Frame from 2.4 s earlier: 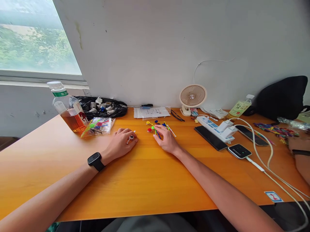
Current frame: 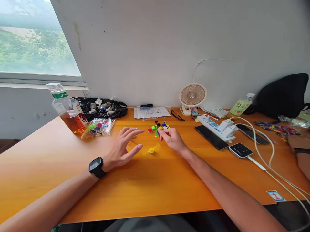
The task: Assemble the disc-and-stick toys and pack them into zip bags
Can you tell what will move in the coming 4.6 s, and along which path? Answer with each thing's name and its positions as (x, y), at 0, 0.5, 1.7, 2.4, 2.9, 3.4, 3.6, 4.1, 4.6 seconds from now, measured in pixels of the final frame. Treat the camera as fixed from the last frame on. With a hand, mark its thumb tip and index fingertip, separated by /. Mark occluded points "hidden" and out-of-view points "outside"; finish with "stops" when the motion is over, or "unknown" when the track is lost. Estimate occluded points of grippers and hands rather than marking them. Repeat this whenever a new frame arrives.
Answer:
yellow arrow stick: (154, 149) (154, 149) (154, 149) (154, 149) (154, 149) (154, 149) (152, 150) (135, 133) (135, 132)
red arrow stick: hidden hidden hidden hidden hidden (160, 130) (159, 130) (155, 133) (148, 141)
red disc base: (150, 130) (150, 130) (150, 130) (150, 130) (150, 130) (150, 130) (150, 130) (150, 131) (149, 145)
left hand: (141, 144)/(146, 132) (133, 130)/(134, 128) (134, 133)/(137, 131) (135, 133)/(137, 132) (135, 133)/(138, 132) (138, 137)/(141, 133) (149, 159)/(157, 148) (138, 142)/(141, 135) (145, 148)/(149, 133)
right hand: (158, 129)/(161, 141) (159, 132)/(157, 134) (157, 137)/(157, 139) (157, 136)/(157, 137) (158, 136)/(158, 139) (162, 130)/(159, 131) (161, 131)/(157, 132) (161, 135)/(157, 137) (159, 139)/(156, 141)

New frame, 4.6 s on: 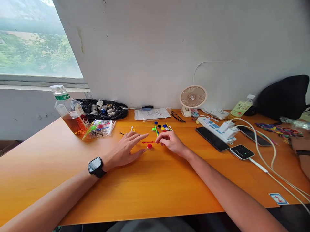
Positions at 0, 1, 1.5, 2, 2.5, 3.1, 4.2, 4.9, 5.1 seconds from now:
blue arrow stick: (160, 136) (160, 136) (160, 136) (160, 136) (160, 137) (161, 137) (162, 130) (164, 122) (166, 122)
left hand: (145, 150)/(150, 135) (147, 155)/(154, 148) (147, 154)/(152, 151) (142, 144)/(146, 131) (140, 141)/(145, 132) (140, 141)/(145, 134) (140, 141)/(145, 136) stops
right hand: (160, 141)/(156, 143) (157, 145)/(154, 146) (155, 145)/(152, 147) (160, 128)/(157, 136) (163, 138)/(156, 136) (164, 136)/(159, 136) (165, 129)/(164, 131) (171, 127)/(166, 127) (171, 126)/(166, 126)

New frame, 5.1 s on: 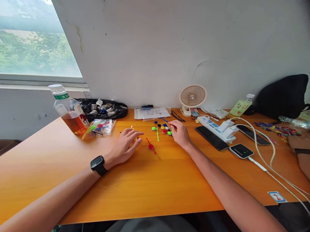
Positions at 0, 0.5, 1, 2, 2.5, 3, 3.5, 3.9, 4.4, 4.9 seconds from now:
red arrow stick: (151, 146) (151, 146) (151, 146) (151, 146) (151, 146) (151, 146) (141, 134) stops
red disc base: (151, 147) (151, 147) (151, 147) (151, 147) (151, 147) (151, 147) (140, 135) stops
blue arrow stick: (166, 122) (158, 127) (156, 124) (153, 124) (151, 126) (156, 134) (145, 139) (155, 129) (150, 140) (148, 148)
blue disc base: (155, 122) (154, 122) (152, 123) (144, 125) (137, 124) (143, 133) (149, 144) (154, 153) (151, 152) (151, 152)
left hand: (140, 140)/(144, 136) (140, 140)/(144, 136) (141, 140)/(145, 136) (141, 140)/(145, 137) (139, 137)/(140, 131) (136, 123)/(138, 122) (138, 115)/(138, 116) (158, 155)/(160, 152) (151, 142)/(152, 139) (148, 150)/(154, 151)
right hand: (171, 125)/(166, 125) (163, 130)/(160, 129) (158, 132)/(156, 127) (160, 126)/(157, 129) (154, 135)/(151, 129) (164, 130)/(163, 135) (155, 140)/(152, 140) (162, 130)/(162, 129) (156, 139)/(157, 137) (155, 152)/(154, 149)

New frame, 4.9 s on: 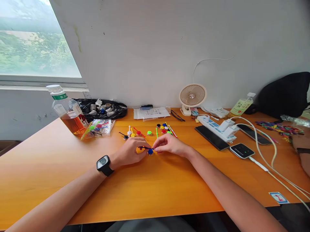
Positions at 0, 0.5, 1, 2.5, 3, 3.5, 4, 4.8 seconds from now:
yellow arrow stick: (133, 133) (133, 133) (133, 133) (133, 133) (132, 137) (132, 141) (132, 145) (132, 145)
red arrow stick: (139, 133) (139, 133) (139, 133) (140, 134) (140, 134) (138, 130) (138, 123) (139, 125)
red disc base: (139, 133) (139, 133) (139, 133) (138, 133) (138, 134) (136, 130) (139, 121) (139, 125)
left hand: (147, 150)/(153, 150) (151, 151)/(152, 151) (151, 151)/(150, 153) (135, 130)/(136, 128) (137, 132)/(136, 135) (131, 132)/(132, 133) (136, 134)/(136, 129) (138, 134)/(138, 132)
right hand: (154, 151)/(153, 149) (155, 151)/(154, 149) (155, 150)/(154, 150) (160, 137)/(157, 137) (161, 133)/(160, 136) (164, 131)/(162, 132) (165, 135)/(159, 135) (164, 135)/(158, 136)

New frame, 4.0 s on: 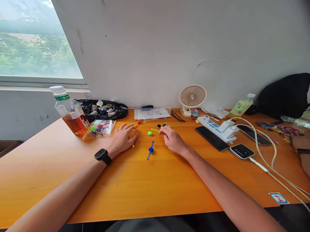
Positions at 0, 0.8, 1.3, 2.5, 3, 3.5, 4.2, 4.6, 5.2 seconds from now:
red arrow stick: (139, 123) (140, 125) (136, 130) hidden hidden (141, 137) (142, 135) (137, 135) (140, 133)
red disc base: (140, 122) (140, 125) hidden hidden hidden (139, 137) stops
blue arrow stick: (151, 150) (151, 150) (151, 150) (151, 150) (151, 149) (153, 145) (151, 147) (151, 147) (144, 150)
blue disc base: (151, 150) (151, 150) (151, 150) (151, 150) (151, 150) (153, 146) (151, 148) (151, 148) (144, 151)
green arrow stick: (155, 130) (155, 132) (155, 131) (158, 145) (158, 156) (159, 153) (157, 155) (158, 155) (156, 160)
left hand: (137, 134)/(137, 129) (139, 135)/(139, 132) (137, 134)/(139, 127) (134, 137)/(138, 133) (134, 137)/(137, 134) (137, 137)/(142, 134) (140, 135)/(141, 135) (124, 125)/(127, 127) (140, 134)/(138, 139)
right hand: (166, 135)/(160, 136) (165, 135)/(159, 137) (165, 135)/(159, 137) (159, 141)/(159, 144) (153, 154)/(151, 149) (155, 148)/(154, 146) (154, 150)/(152, 148) (154, 150)/(154, 148) (150, 156)/(146, 152)

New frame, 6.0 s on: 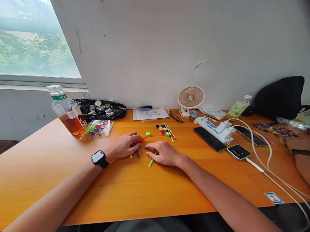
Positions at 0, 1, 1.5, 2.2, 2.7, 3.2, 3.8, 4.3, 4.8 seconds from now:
red arrow stick: (141, 139) hidden hidden (133, 131) stops
blue arrow stick: (137, 152) (134, 145) (133, 138) hidden hidden (125, 136) stops
green arrow stick: (152, 160) (154, 133) (152, 140) (150, 142) (149, 144) (151, 145) (149, 145) (152, 144) (152, 144)
green disc base: (148, 134) (148, 134) (147, 142) (147, 144) (148, 145) (151, 146) stops
left hand: (141, 144)/(144, 141) (145, 146)/(145, 135) (140, 138)/(142, 133) (144, 143)/(149, 143) (144, 145)/(150, 145) (148, 149)/(152, 146) (149, 148)/(153, 144) (139, 133)/(142, 130) (134, 132)/(134, 130)
right hand: (148, 153)/(145, 151) (159, 135)/(154, 134) (158, 138)/(156, 141) (152, 143)/(148, 145) (154, 144)/(149, 147) (158, 145)/(154, 148) (156, 142)/(153, 144) (167, 122)/(164, 133) (165, 126)/(167, 133)

